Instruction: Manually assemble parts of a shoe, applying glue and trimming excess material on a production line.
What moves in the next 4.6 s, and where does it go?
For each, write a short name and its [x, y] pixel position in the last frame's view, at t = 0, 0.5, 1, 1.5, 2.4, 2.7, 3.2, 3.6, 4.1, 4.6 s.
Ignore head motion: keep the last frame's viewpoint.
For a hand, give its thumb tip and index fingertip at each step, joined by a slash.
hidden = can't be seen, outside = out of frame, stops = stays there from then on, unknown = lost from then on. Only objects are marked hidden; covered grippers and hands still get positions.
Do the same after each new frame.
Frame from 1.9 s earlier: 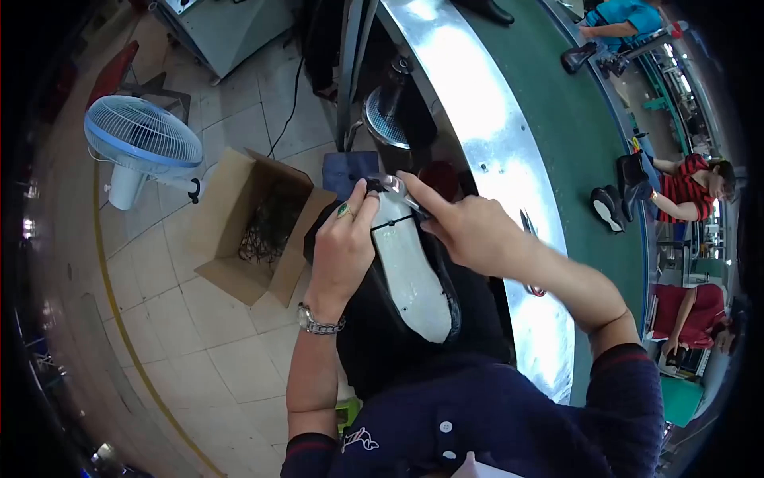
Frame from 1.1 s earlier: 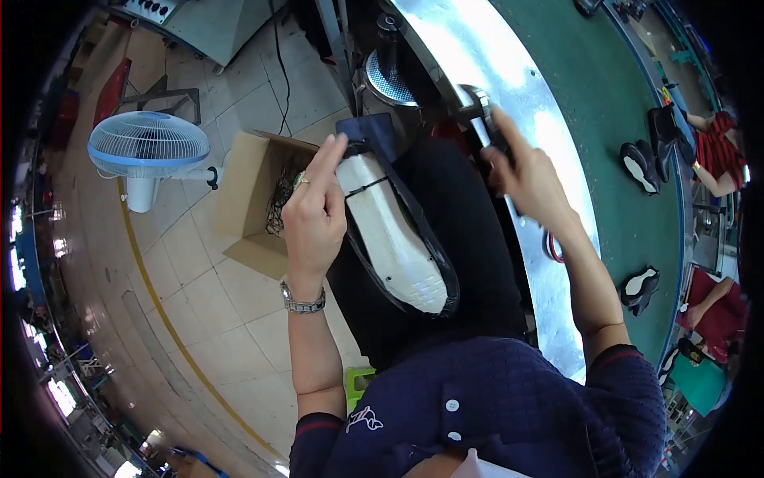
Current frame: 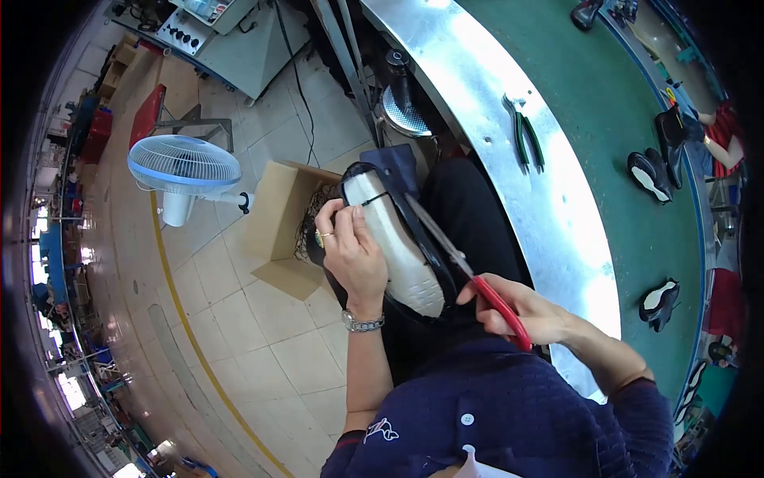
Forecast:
black ankle boot with white insole: [399, 243] [396, 243] [398, 241] [426, 222] [401, 158] [399, 163] [426, 153] [434, 162] [435, 167] [441, 163]
green-handled lasting pliers: [523, 131] [523, 131] [523, 131] [523, 131] [523, 131] [523, 131] [524, 149] [488, 137] [467, 145] [473, 111]
red-handled scissors: [468, 270] [435, 265] [529, 243] [569, 242] stops
thin black tie strap: [372, 200] [355, 208] [233, 223] hidden hidden hidden hidden hidden hidden hidden
left hand: [358, 208]/[355, 209] [353, 209]/[354, 209] [226, 243]/[213, 240] [436, 200]/[433, 168] [406, 120]/[408, 110] [415, 123]/[415, 113] [429, 100]/[419, 108] [454, 182]/[411, 107] [449, 181]/[426, 120] [451, 172]/[431, 130]
right hand: [481, 320]/[465, 306] [428, 267]/[444, 302] [521, 262]/[533, 259] [582, 369]/[559, 348] [489, 142]/[503, 117] [486, 146]/[503, 117] [512, 146]/[515, 121] [487, 150]/[462, 111] [482, 169]/[466, 121] [485, 134]/[450, 86]

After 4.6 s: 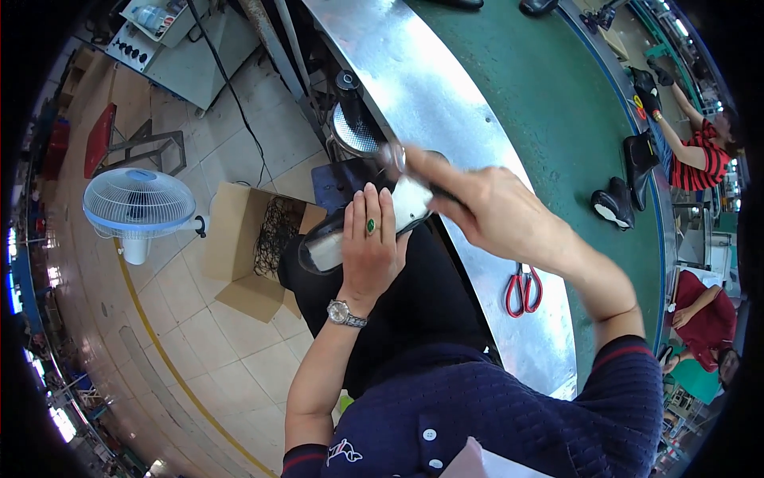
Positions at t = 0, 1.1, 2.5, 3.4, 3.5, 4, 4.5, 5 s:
black ankle boot with white insole: [396, 206] [402, 207] [379, 210] [390, 201] [395, 199] [385, 202] [381, 197] [379, 253]
green-handled lasting pliers: [430, 183] [453, 199] [434, 212] [398, 178] [389, 201] [372, 193] [337, 212] [421, 223]
left hand: [405, 227]/[385, 189] [418, 220]/[402, 157] [365, 216]/[348, 193] [368, 234]/[359, 198] [368, 233]/[359, 199] [369, 235]/[364, 217] [348, 256]/[286, 206] [364, 297]/[296, 252]
right hand: [441, 205]/[407, 153] [449, 210]/[442, 183] [429, 233]/[416, 193] [411, 221]/[382, 171] [409, 217]/[384, 168] [395, 232]/[367, 181] [364, 244]/[341, 189] [435, 242]/[421, 206]

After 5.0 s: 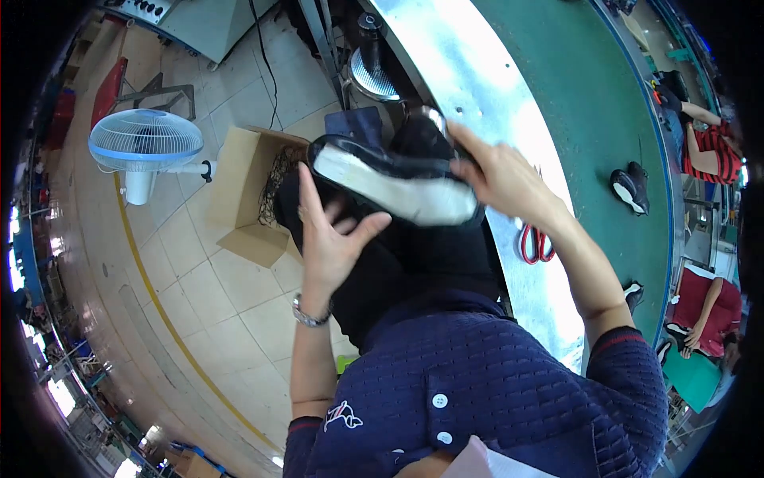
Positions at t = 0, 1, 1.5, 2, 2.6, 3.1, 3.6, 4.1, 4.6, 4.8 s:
black ankle boot with white insole: [396, 183] [361, 214] [368, 226] [357, 221] [365, 215] [363, 213] [368, 220] [365, 203] stops
green-handled lasting pliers: [448, 141] [373, 248] [295, 216] [322, 191] [368, 212] [378, 259] [331, 248] [353, 239] [385, 266] [382, 271]
left hand: [381, 216]/[310, 168] [327, 235]/[343, 210] [349, 208]/[339, 177] [349, 215]/[337, 176] [319, 222]/[351, 194] [328, 229]/[365, 213] [363, 244]/[352, 202] [363, 248]/[350, 201] [338, 246]/[357, 215] [359, 249]/[351, 215]
right hand: [461, 162]/[448, 124] [402, 257]/[355, 233] [338, 220]/[272, 199] [355, 196]/[298, 175] [395, 227]/[355, 201] [402, 250]/[353, 248] [362, 240]/[293, 231] [378, 252]/[334, 223] [411, 250]/[354, 274] [408, 253]/[348, 264]

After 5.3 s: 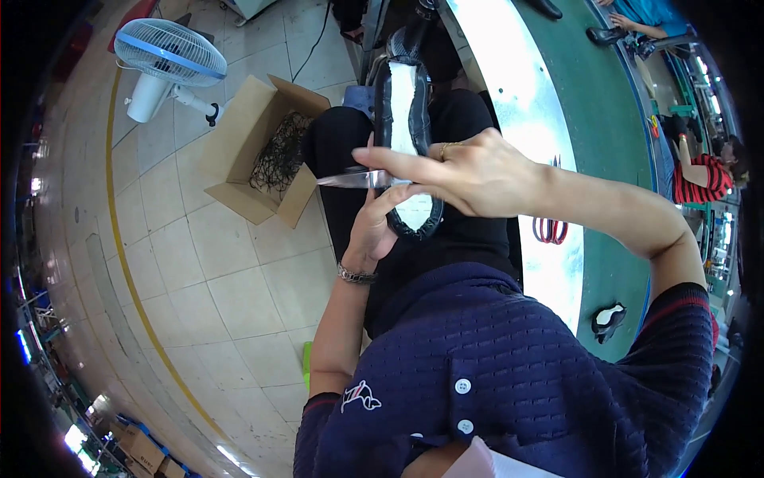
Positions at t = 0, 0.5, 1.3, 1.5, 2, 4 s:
black ankle boot with white insole: [406, 141] [403, 146] [406, 157] [412, 155] [499, 84] [421, 168]
green-handled lasting pliers: [392, 180] [405, 178] [442, 134] [523, 154] [569, 185] [469, 214]
left hand: [404, 190]/[396, 156] [381, 190]/[390, 157] [392, 142]/[386, 127] [428, 139]/[401, 118] [495, 154]/[474, 50] [399, 121]/[405, 136]
right hand: [435, 172]/[376, 146] [428, 181]/[376, 154] [460, 161]/[440, 109] [525, 167]/[521, 136] [566, 191]/[560, 173] [459, 226]/[474, 247]

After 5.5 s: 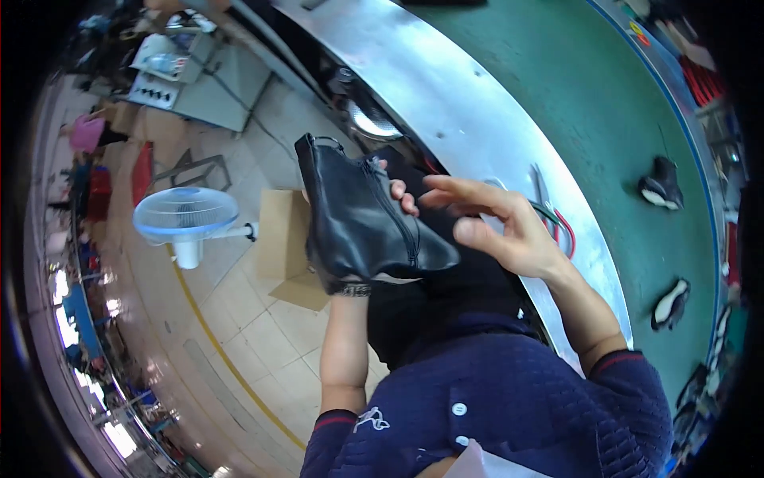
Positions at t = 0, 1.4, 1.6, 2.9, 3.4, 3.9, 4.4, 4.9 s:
black ankle boot with white insole: [364, 221] [643, 157] [637, 161] [641, 166] [641, 166] [638, 161] [598, 174] [613, 177]
black ankle boot with white insole: [661, 184] [661, 184] [661, 184] [658, 203] [642, 225] [654, 248] [660, 204] [659, 196]
left hand: [337, 183]/[393, 162] [371, 245]/[383, 231] [368, 241]/[380, 229] [368, 246]/[375, 237] [453, 231]/[454, 234] [603, 177]/[604, 140] [597, 138]/[564, 120] [609, 161]/[595, 153]
right hand: [459, 234]/[438, 181] [617, 172]/[639, 182] [609, 186]/[615, 183] [679, 203]/[685, 216] [667, 244]/[657, 245] [668, 279]/[664, 269] [657, 247]/[649, 223] [657, 244]/[646, 214]

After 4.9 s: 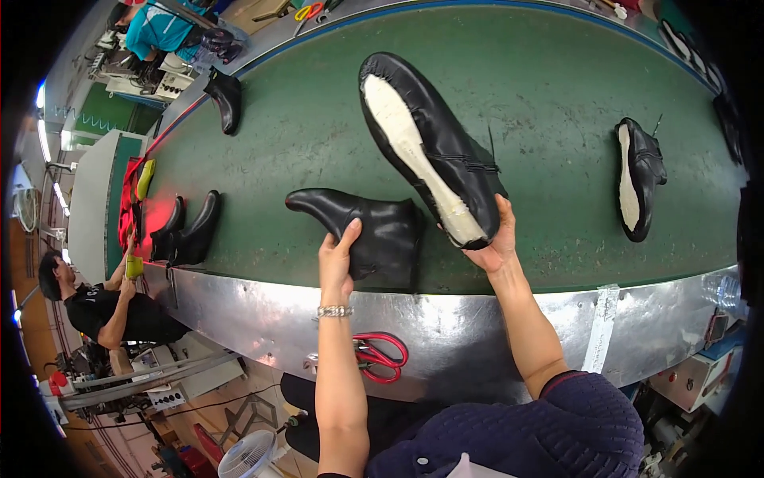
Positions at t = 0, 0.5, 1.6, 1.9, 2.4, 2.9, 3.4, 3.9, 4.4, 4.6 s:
black ankle boot with white insole: [370, 233] [346, 280] [332, 275] [345, 271] [332, 279] [337, 277] [386, 226] [425, 191] stops
black ankle boot with white insole: [436, 153] [393, 188] [368, 213] [385, 211] [364, 213] [368, 214] [434, 150] [516, 144] [555, 168] [565, 169]
left hand: [355, 224]/[352, 222] [324, 282]/[329, 257] [327, 279]/[322, 254] [336, 274]/[332, 250] [320, 280]/[318, 257] [324, 280]/[326, 257] [375, 214]/[371, 201] [401, 236]/[388, 212] [249, 418]/[248, 412] [266, 436]/[263, 429]
right hand: [500, 192]/[457, 182] [471, 206]/[438, 191] [440, 231]/[414, 216] [449, 232]/[421, 211] [441, 222]/[412, 205] [450, 217]/[421, 205] [508, 178]/[473, 171] [552, 173]/[535, 160] [611, 165]/[602, 157] [598, 117]/[598, 119]

